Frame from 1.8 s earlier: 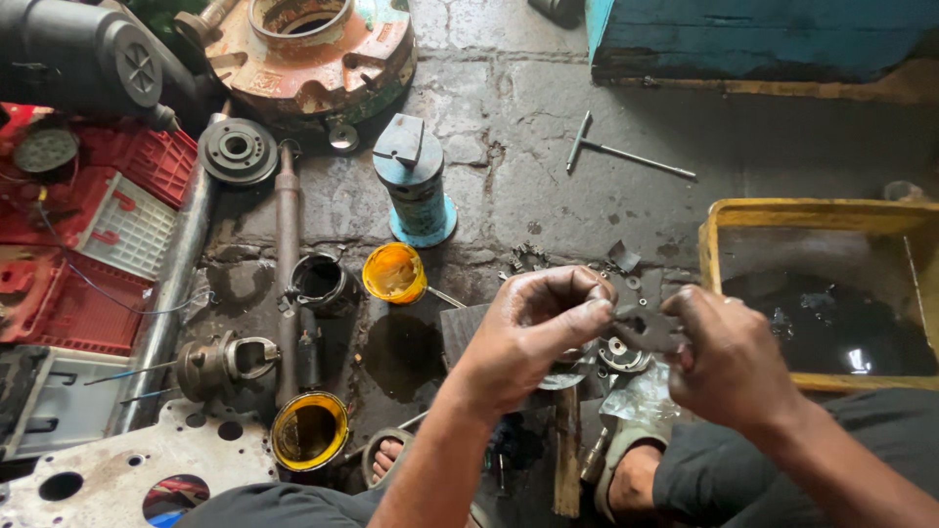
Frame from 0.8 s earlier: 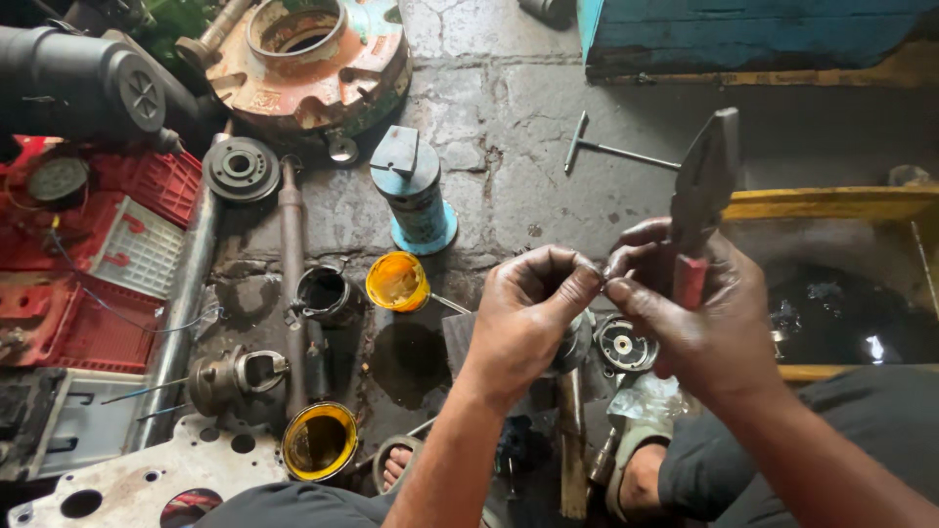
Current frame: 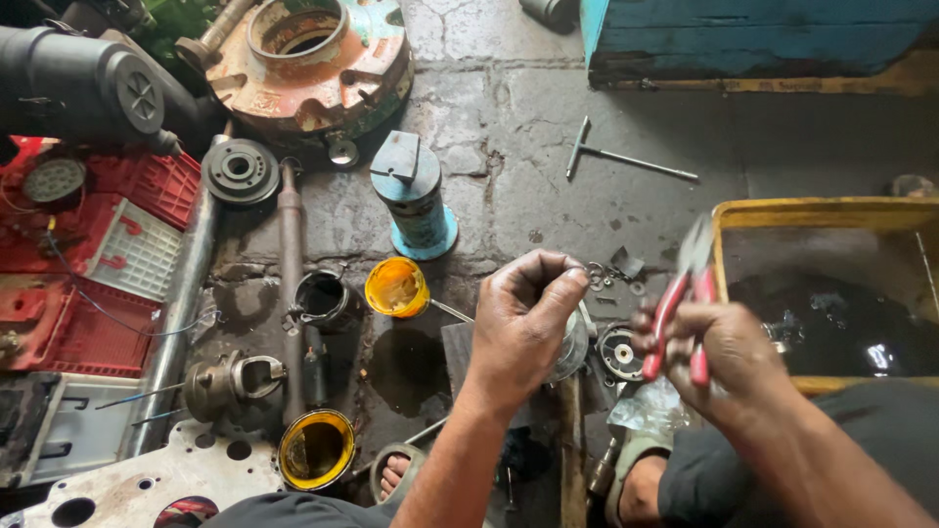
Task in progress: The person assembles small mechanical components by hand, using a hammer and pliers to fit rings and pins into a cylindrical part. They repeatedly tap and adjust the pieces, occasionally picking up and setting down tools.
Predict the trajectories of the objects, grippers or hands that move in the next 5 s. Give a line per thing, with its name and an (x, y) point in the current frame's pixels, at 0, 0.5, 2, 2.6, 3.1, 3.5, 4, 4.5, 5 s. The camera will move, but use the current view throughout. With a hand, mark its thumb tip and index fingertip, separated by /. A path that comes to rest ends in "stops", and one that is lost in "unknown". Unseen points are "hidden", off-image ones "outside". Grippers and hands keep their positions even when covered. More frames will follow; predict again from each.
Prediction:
red-handled pliers: (687, 286) (618, 297) (619, 302) (611, 311) (610, 317) (611, 317) (611, 321) (620, 333) (621, 337)
small metal retaining ring: (590, 274) (544, 255) (577, 285) (574, 281) (579, 283) (582, 281) (583, 286) (600, 304) (600, 306)
left hand: (580, 274)/(585, 280) (531, 256)/(540, 259) (561, 286)/(566, 290) (576, 305)/(587, 263) (576, 297)/(587, 269) (576, 298)/(585, 270) (579, 300)/(588, 275) (590, 319)/(605, 290) (590, 321)/(606, 293)
right hand: (667, 319)/(655, 294) (638, 319)/(627, 296) (642, 316)/(633, 295) (629, 350)/(622, 355) (628, 364)/(609, 359) (631, 364)/(608, 356) (627, 367)/(614, 329) (645, 376)/(621, 350) (639, 372)/(622, 347)

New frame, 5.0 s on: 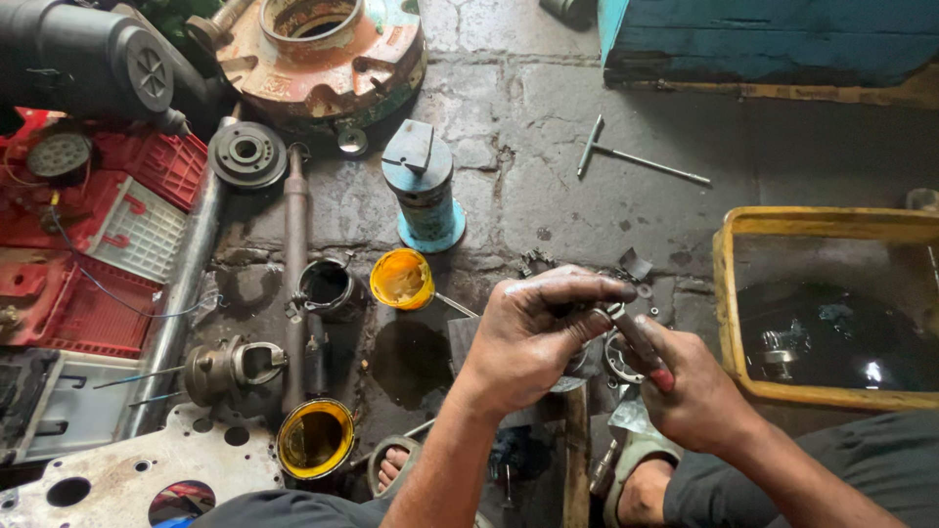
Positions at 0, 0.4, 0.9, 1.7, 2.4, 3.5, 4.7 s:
red-handled pliers: (638, 343) (634, 344) (613, 328) (684, 302) (496, 463) (521, 464) (521, 464)
small metal retaining ring: (615, 309) (610, 308) (562, 270) (542, 249) (585, 266) (596, 285) (597, 281)
cylindrical motor assembly with shaft: (572, 367) (572, 367) (572, 367) (572, 367) (572, 367) (574, 355) (582, 349)
left hand: (607, 326)/(625, 297) (605, 325)/(624, 296) (557, 274)/(563, 261) (538, 252)/(543, 254) (579, 266)/(583, 269) (605, 310)/(594, 250) (607, 300)/(588, 276)
right hand: (649, 377)/(633, 351) (650, 377)/(630, 342) (653, 398)/(620, 327) (664, 341)/(661, 341) (487, 492)/(509, 437) (622, 282)/(612, 288) (618, 251)/(611, 275)

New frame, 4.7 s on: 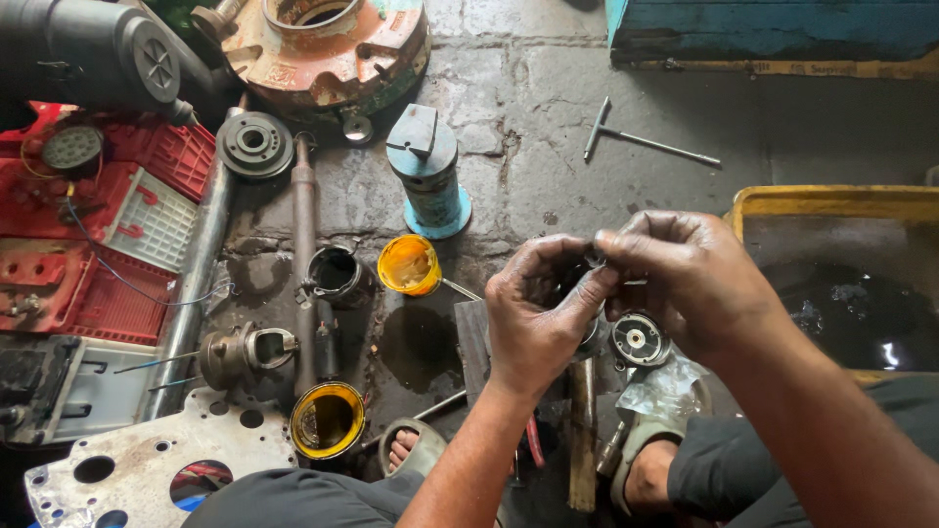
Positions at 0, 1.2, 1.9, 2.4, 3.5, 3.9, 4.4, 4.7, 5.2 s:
short metal socket: hidden (603, 367) (655, 322) (639, 220) (587, 246) (583, 247) (583, 245) (582, 246) (591, 242)
left hand: (607, 273)/(589, 250) (601, 259)/(579, 243) (589, 259)/(566, 240) (601, 256)/(580, 238) (595, 262)/(583, 241) (595, 261)/(586, 241) (596, 264)/(583, 239) (596, 261)/(584, 242) (603, 263)/(586, 242)
right hand: (617, 224)/(611, 249) (585, 387)/(593, 375) (690, 330)/(650, 304) (659, 219)/(652, 201) (604, 249)/(598, 231) (598, 255)/(595, 230) (596, 256)/(589, 234) (597, 256)/(591, 232) (606, 249)/(603, 231)

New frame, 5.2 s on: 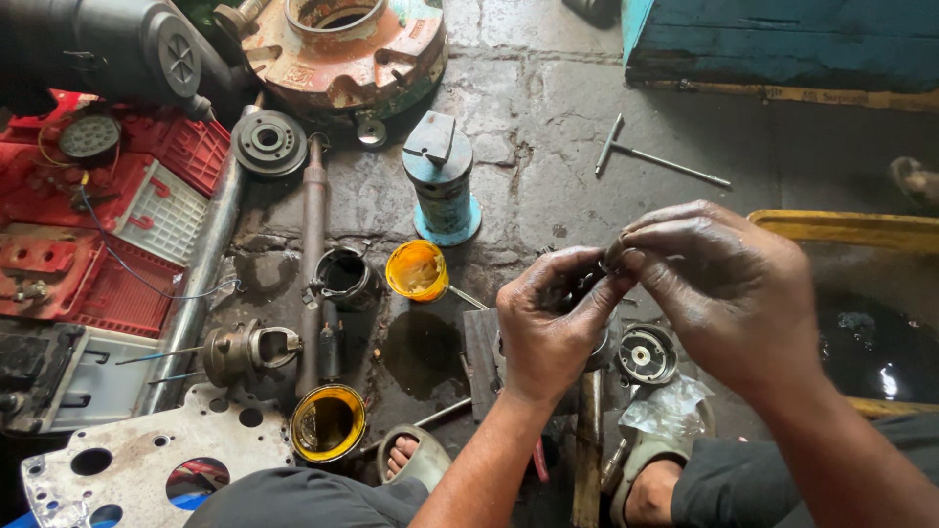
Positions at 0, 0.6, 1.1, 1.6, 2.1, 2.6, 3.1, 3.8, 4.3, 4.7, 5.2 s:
right hand: (631, 265)/(629, 247) (625, 265)/(623, 247) (627, 261)/(627, 245) (623, 268)/(620, 247) (623, 275)/(618, 252) (621, 274)/(617, 250) (623, 274)/(624, 236) (626, 274)/(626, 249) (620, 281)/(617, 256) (640, 271)/(640, 242) (577, 437)/(609, 418)

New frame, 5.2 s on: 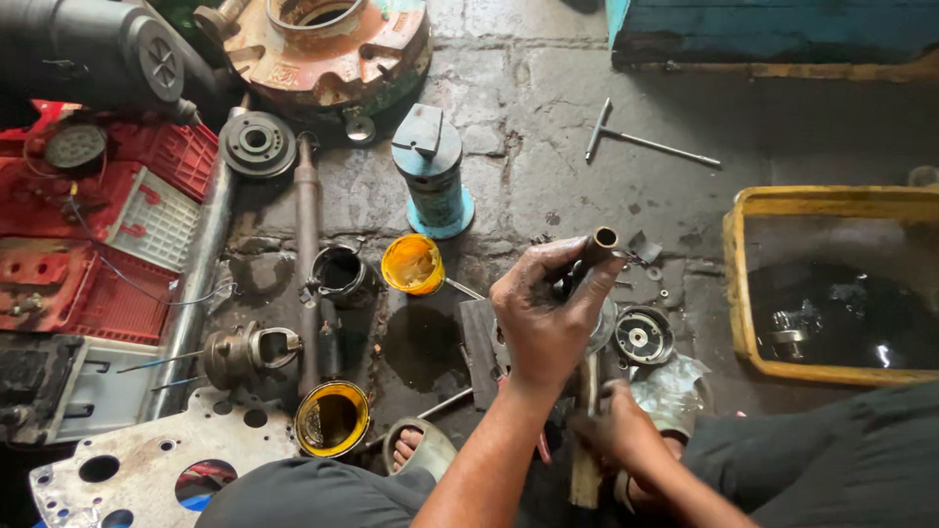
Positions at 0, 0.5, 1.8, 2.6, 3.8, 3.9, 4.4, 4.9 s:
red-handled pliers: (540, 443) (540, 443) (540, 443) (540, 443) (524, 397) (531, 378) (741, 398) (683, 253)
wooden-handled hammer: (587, 418) (800, 252) (789, 167) (595, 427) stops
left hand: (612, 264)/(587, 249) (611, 259)/(588, 245) (612, 256)/(588, 241) (589, 261)/(595, 242) (633, 265)/(625, 236) (630, 266)/(621, 234) (632, 266)/(617, 243) (630, 264)/(624, 248)
right hand: (574, 417)/(604, 397) (741, 338)/(753, 308) (806, 290)/(846, 169) (644, 333)/(666, 316) (503, 431)/(514, 403) (513, 431)/(516, 393) (734, 411)/(724, 429) (764, 284)/(739, 245)

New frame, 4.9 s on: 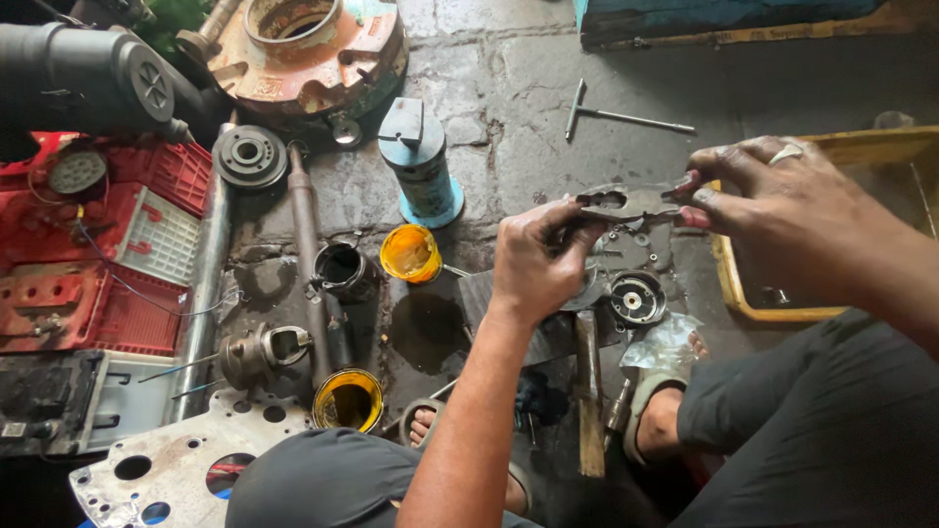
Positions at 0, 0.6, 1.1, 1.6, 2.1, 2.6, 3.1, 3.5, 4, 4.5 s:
red-handled pliers: (641, 205) (586, 189) (636, 187) (612, 200) (645, 182) (627, 223) (634, 227) (628, 218) (636, 209) (634, 212)
cylindrical motor assembly with shaft: (572, 268) (555, 252) (555, 252) (555, 252) (547, 270) (572, 278) (577, 285) (574, 282) (580, 283) (581, 287)
left hand: (599, 224)/(591, 211) (748, 18)/outside outside (690, 14)/outside (575, 256)/(544, 207) (616, 267)/(585, 200) (619, 261)/(592, 212) (609, 248)/(586, 216) (623, 265)/(603, 223) (624, 270)/(607, 236)
right hand: (723, 231)/(698, 199) (737, 221)/(674, 206) (691, 213)/(679, 197) (680, 222)/(658, 200) (704, 237)/(680, 222) (708, 241)/(666, 205) (678, 250)/(680, 224) (687, 243)/(684, 210) (698, 225)/(683, 185) (683, 226)/(666, 184)

